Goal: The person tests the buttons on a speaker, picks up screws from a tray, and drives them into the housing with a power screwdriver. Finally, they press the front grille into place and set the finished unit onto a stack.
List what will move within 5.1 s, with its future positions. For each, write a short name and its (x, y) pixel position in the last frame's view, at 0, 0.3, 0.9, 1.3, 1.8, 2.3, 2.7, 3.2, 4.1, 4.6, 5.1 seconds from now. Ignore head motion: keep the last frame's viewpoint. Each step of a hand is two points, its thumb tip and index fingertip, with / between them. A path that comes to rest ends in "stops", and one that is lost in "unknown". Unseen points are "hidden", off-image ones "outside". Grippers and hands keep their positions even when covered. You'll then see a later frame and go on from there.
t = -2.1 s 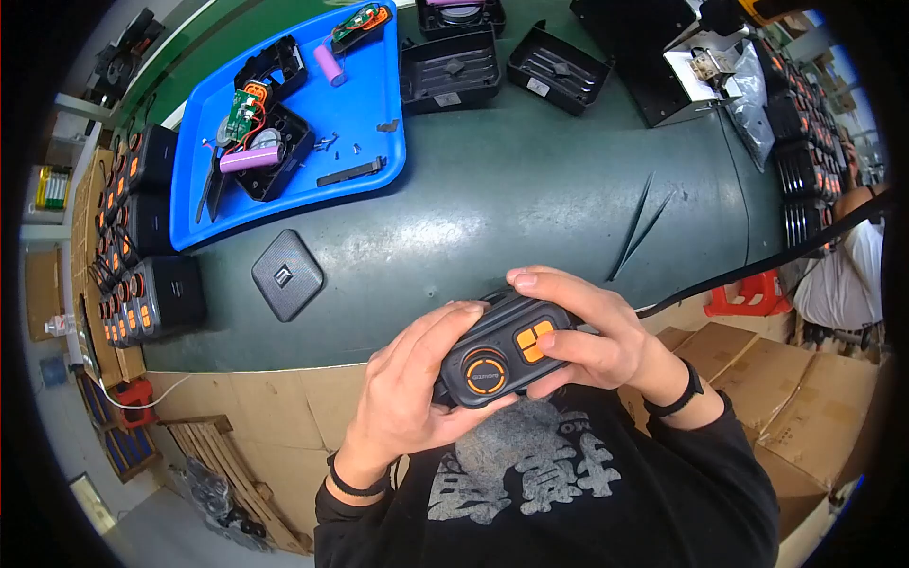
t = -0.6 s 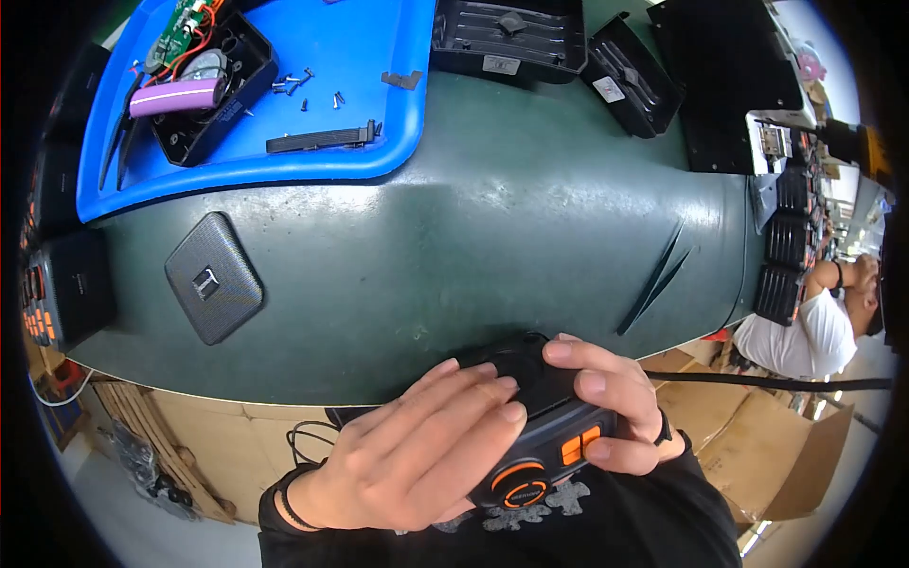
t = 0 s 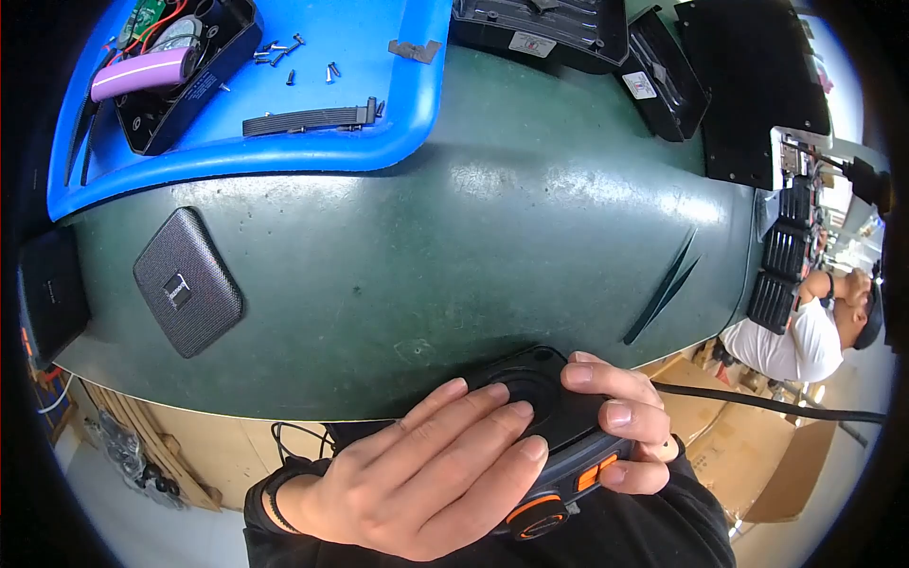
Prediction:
black speaker with orange buttons: (547, 440) (543, 441) (537, 441) (526, 435) (523, 433) (527, 431) (461, 380) (486, 363) (529, 370) (527, 370) (523, 349)
left hand: (515, 515)/(509, 435) (531, 518)/(515, 434) (512, 483)/(531, 438) (519, 481)/(534, 444) unknown
right hand: (563, 471)/(603, 470) (561, 466)/(604, 470) (535, 471)/(578, 447) (532, 477)/(585, 447) (537, 486)/(581, 452) (537, 482)/(613, 446) (500, 499)/(597, 340) (503, 460)/(628, 320) (562, 439)/(674, 338) unknown

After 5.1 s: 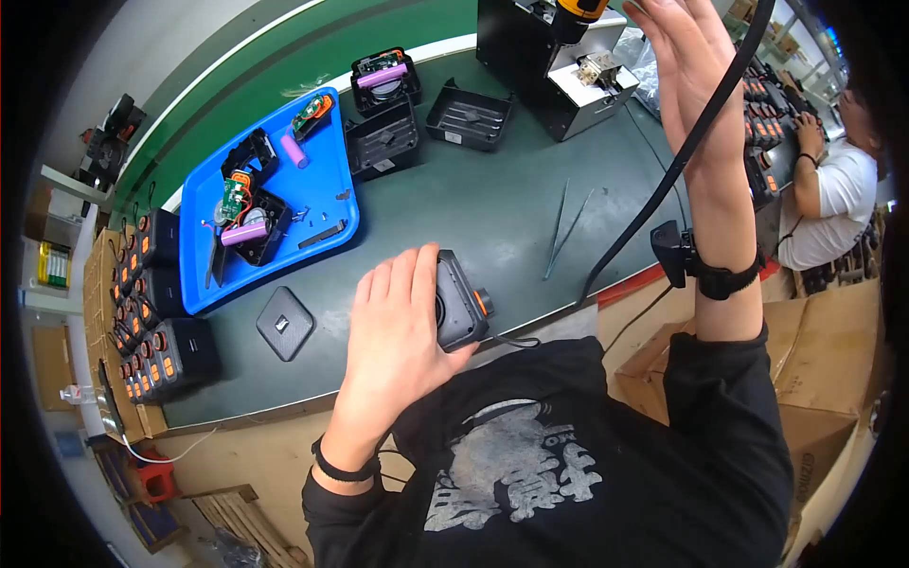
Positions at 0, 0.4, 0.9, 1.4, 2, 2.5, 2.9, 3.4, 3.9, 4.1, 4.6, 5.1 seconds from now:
black speaker with orange buttons: (447, 301) (452, 300) (427, 305) stops
yellow power screwdriver: (579, 9) outside outside outside outside (677, 40) (635, 60) (658, 58) (756, 58) (764, 70) (770, 159) (730, 150)
black plastic strip: (322, 234) (322, 234) (322, 234) (322, 234) (332, 233) (321, 202) (313, 193) stops
small black screw: hidden hidden hidden hidden hidden hidden hidden hidden hidden (332, 243) (454, 321) (454, 320)
left hand: (460, 340)/(432, 246) (483, 345)/(435, 238) (259, 343)/(213, 272) (235, 311)/(207, 252) (314, 238)/(313, 228) (300, 209)/(292, 205) (285, 213)/(278, 209) (309, 237)/(303, 232) (298, 223)/(297, 219) (325, 244)/(317, 240) (447, 327)/(422, 302) (442, 330)/(419, 304)

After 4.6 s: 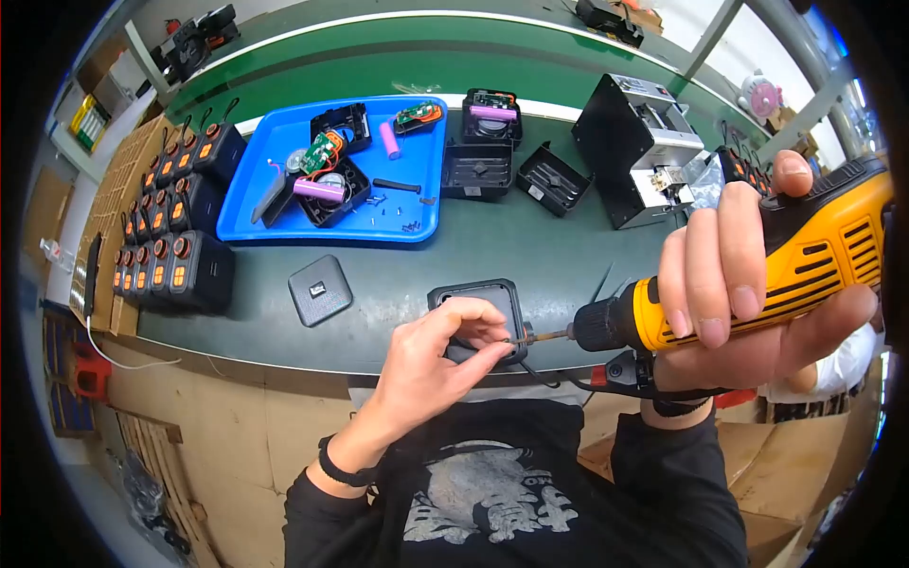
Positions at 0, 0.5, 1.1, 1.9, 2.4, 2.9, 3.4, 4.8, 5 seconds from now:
black speaker with orange buttons: (477, 319) (477, 319) (477, 319) (487, 321) (491, 325) (492, 323) (490, 319) (496, 322) (500, 317)
yellow power screwdriver: (781, 270) (763, 265) (760, 259) (703, 187) (648, 162) (580, 180) (523, 188) (762, 206) (768, 212)
small black screw: (514, 341) (515, 340) (523, 333) (510, 279) (483, 259) (446, 258) hidden hidden hidden
left hand: (504, 345)/(495, 316) (497, 346)/(493, 316) (503, 337)/(511, 309) (512, 363)/(500, 266) (498, 361)/(492, 271) (497, 357)/(484, 272) (486, 345)/(480, 278) (495, 360)/(510, 268) (501, 358)/(519, 261)
right hand: (871, 309)/(775, 126) (852, 309)/(752, 132) (855, 309)/(730, 105) (750, 211)/(622, 90) (615, 185)/(567, 95) (505, 202)/(519, 149) (494, 208)/(518, 175) (753, 201)/(711, 146) (756, 207)/(724, 154)

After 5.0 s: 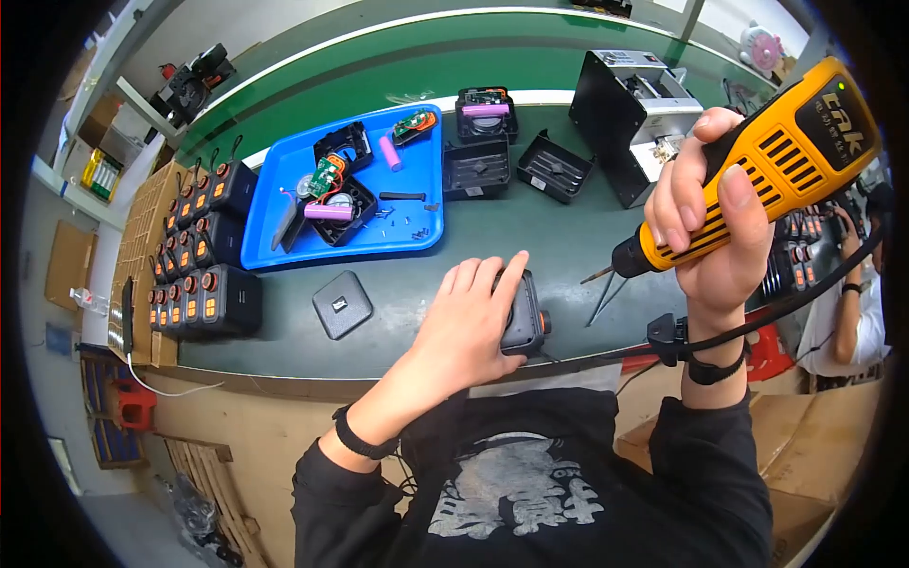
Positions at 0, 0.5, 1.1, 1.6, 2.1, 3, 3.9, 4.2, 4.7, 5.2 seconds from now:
yellow power screwdriver: (753, 173) (778, 182) (759, 165) (760, 166) (762, 166) (753, 302) (744, 313) (740, 312) (723, 309) (699, 309)
small black screw: hidden hidden hidden (418, 216) (420, 222) (539, 365) (530, 362) (528, 361) (520, 348) (508, 347)
left hand: (515, 353)/(520, 256) (395, 230)/(396, 225) (409, 235)/(411, 230) (409, 216)/(408, 216) (411, 222)/(409, 210) (532, 375)/(528, 357) (524, 370)/(520, 354) (523, 367)/(517, 352) (526, 358)/(517, 350) (527, 375)/(516, 304)
right hand: (735, 171)/(695, 117) (739, 187)/(713, 130) (714, 177)/(690, 121) (722, 174)/(689, 118) (723, 176)/(688, 120) (816, 357)/(791, 219) (811, 362)/(793, 222) (821, 358)/(790, 211) (804, 365)/(765, 207) (749, 367)/(706, 209)

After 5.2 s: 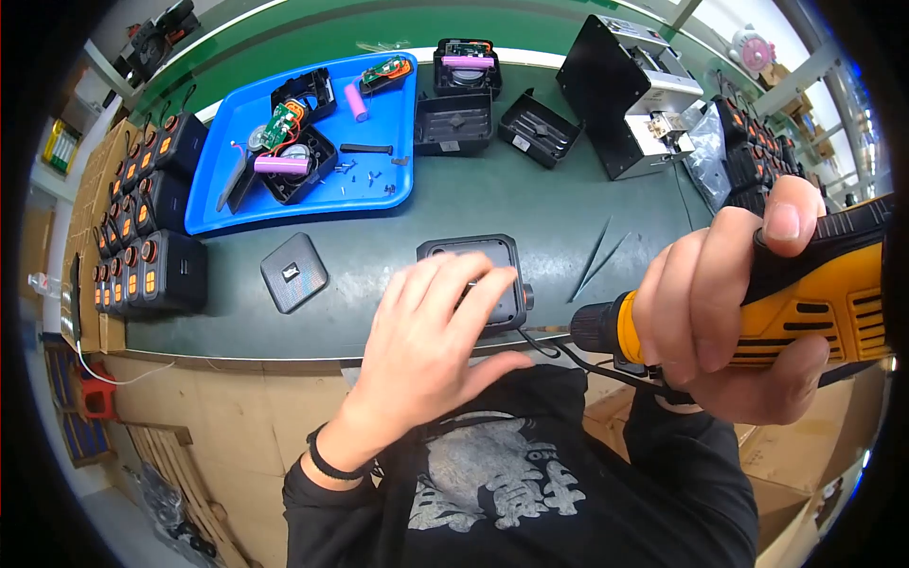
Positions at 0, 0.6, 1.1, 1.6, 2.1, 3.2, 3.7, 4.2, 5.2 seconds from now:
black speaker with orange buttons: (473, 284) (473, 287) (477, 287) (472, 278) (477, 279) (488, 271) stops
yellow power screwdriver: (774, 305) (660, 295) (543, 304) (530, 295) (526, 290) (811, 234) (807, 232) (804, 229) (801, 224)
small black screw: (531, 341) (441, 316) hidden hidden hidden hidden hidden hidden hidden
left hand: (513, 358)/(508, 277) (489, 329)/(487, 227) (481, 323)/(479, 237) (472, 312)/(476, 243) (481, 320)/(480, 237) (366, 185)/(363, 180) (364, 186)/(359, 183) (358, 178)/(358, 178) (376, 189)/(379, 181)
right hand: (820, 373)/(787, 192) (700, 387)/(667, 190) (568, 419)/(553, 240) (506, 389)/(541, 286) (504, 371)/(539, 279) (850, 250)/(803, 140) (846, 256)/(793, 142) (842, 253)/(792, 140) (844, 249)/(790, 134)

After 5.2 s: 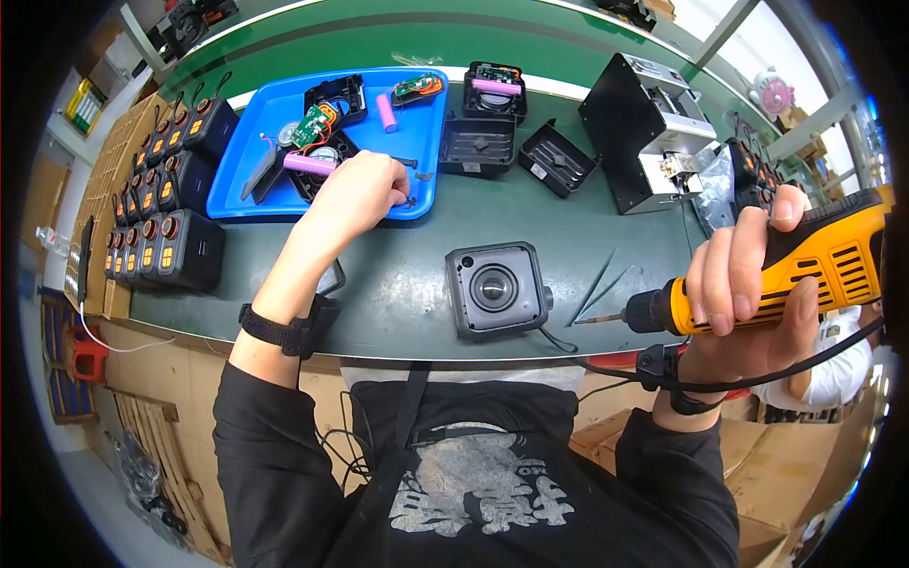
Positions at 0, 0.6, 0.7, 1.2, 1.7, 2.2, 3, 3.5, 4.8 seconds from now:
black speaker with orange buttons: (496, 290) (496, 290) (496, 290) (496, 290) (496, 290) (496, 290) (496, 290) (496, 290) (499, 310)
yellow power screwdriver: (781, 270) (787, 270) (787, 272) (790, 278) (764, 279) (704, 345) (679, 349) (632, 337) (425, 313)
small black screw: hidden hidden hidden hidden (415, 179) (497, 367) (495, 365) (440, 339) hidden
left hand: (398, 200)/(401, 192) (406, 196)/(402, 191) (404, 194)/(401, 190) (400, 189)/(399, 189) (405, 187)/(404, 178) (484, 365)/(482, 347) (484, 366)/(478, 356) (476, 369)/(463, 305) (470, 354)/(451, 263)
right hand: (820, 294)/(781, 189) (821, 296)/(780, 189) (822, 296)/(780, 188) (824, 298)/(778, 179) (827, 298)/(773, 164) (793, 407)/(774, 246) (753, 427)/(740, 276) (717, 396)/(673, 223) (405, 372)/(433, 290)

